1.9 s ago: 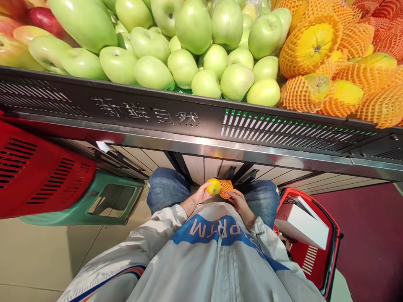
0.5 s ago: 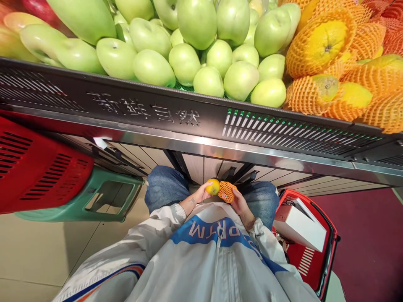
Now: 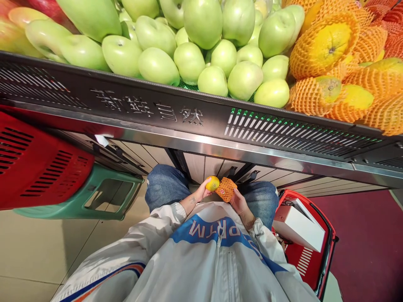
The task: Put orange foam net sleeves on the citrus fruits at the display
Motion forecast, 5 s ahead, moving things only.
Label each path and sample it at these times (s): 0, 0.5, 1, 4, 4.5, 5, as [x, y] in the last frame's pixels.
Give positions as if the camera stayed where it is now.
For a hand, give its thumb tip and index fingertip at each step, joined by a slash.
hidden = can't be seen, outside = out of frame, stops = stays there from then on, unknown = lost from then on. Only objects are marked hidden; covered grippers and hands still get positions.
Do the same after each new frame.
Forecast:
yellow-orange citrus fruit: [213, 183] [212, 183] [216, 187] [220, 193] stops
left hand: [210, 179]/[217, 183] [215, 183]/[213, 179] [217, 186]/[215, 184] unknown
right hand: [234, 189]/[228, 185] [226, 197]/[226, 189] [219, 201]/[221, 192] [230, 191]/[226, 189] [222, 196]/[222, 191] unknown

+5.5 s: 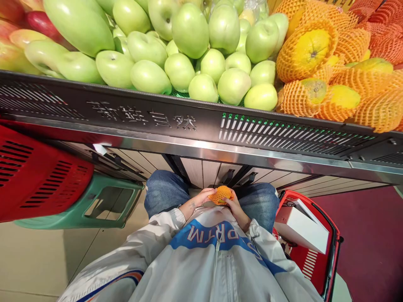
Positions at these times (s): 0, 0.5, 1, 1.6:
left hand: [218, 189]/[218, 193] [217, 187]/[217, 190] [221, 197]/[220, 197] [223, 209]/[223, 186]
right hand: [222, 199]/[226, 189] [222, 200]/[225, 187] [235, 191]/[229, 189] [234, 189]/[225, 190]

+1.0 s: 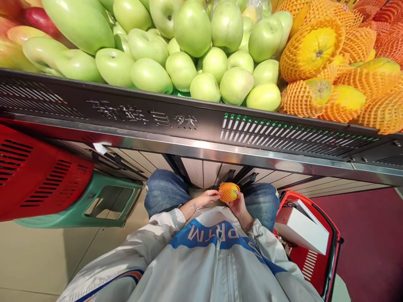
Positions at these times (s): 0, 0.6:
left hand: [221, 197]/[220, 197] [224, 209]/[224, 186]

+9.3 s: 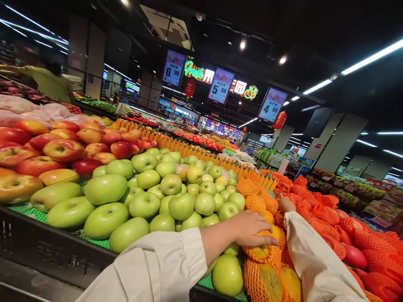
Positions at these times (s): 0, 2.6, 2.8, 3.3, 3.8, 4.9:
greenish-yellow citrus fruit: hidden [297, 234] [314, 228] [288, 197] [257, 201] [263, 212]
left hand: [278, 248]/[268, 234] [275, 237]/[272, 234] [275, 238]/[272, 233] [274, 230]/[268, 191] [266, 214]/[257, 187] [268, 226]/[266, 198]

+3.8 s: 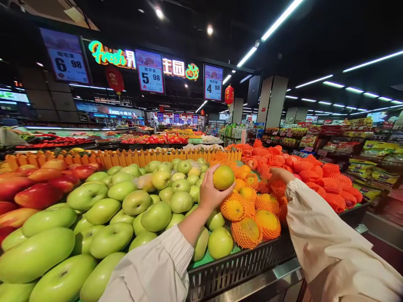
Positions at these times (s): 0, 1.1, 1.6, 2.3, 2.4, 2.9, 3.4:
greenish-yellow citrus fruit: [224, 177] [230, 184] [229, 181] [220, 175] [218, 175] [222, 177] [209, 173]
orange foam net sleeve: hidden hidden [257, 151] [229, 167] [232, 167] [228, 167] [233, 165]
left hand: [233, 184]/[219, 166] [237, 191]/[229, 172] [236, 188]/[226, 169] [230, 181]/[216, 168] [229, 180]/[214, 169] [233, 185]/[219, 171] [220, 175]/[202, 168]

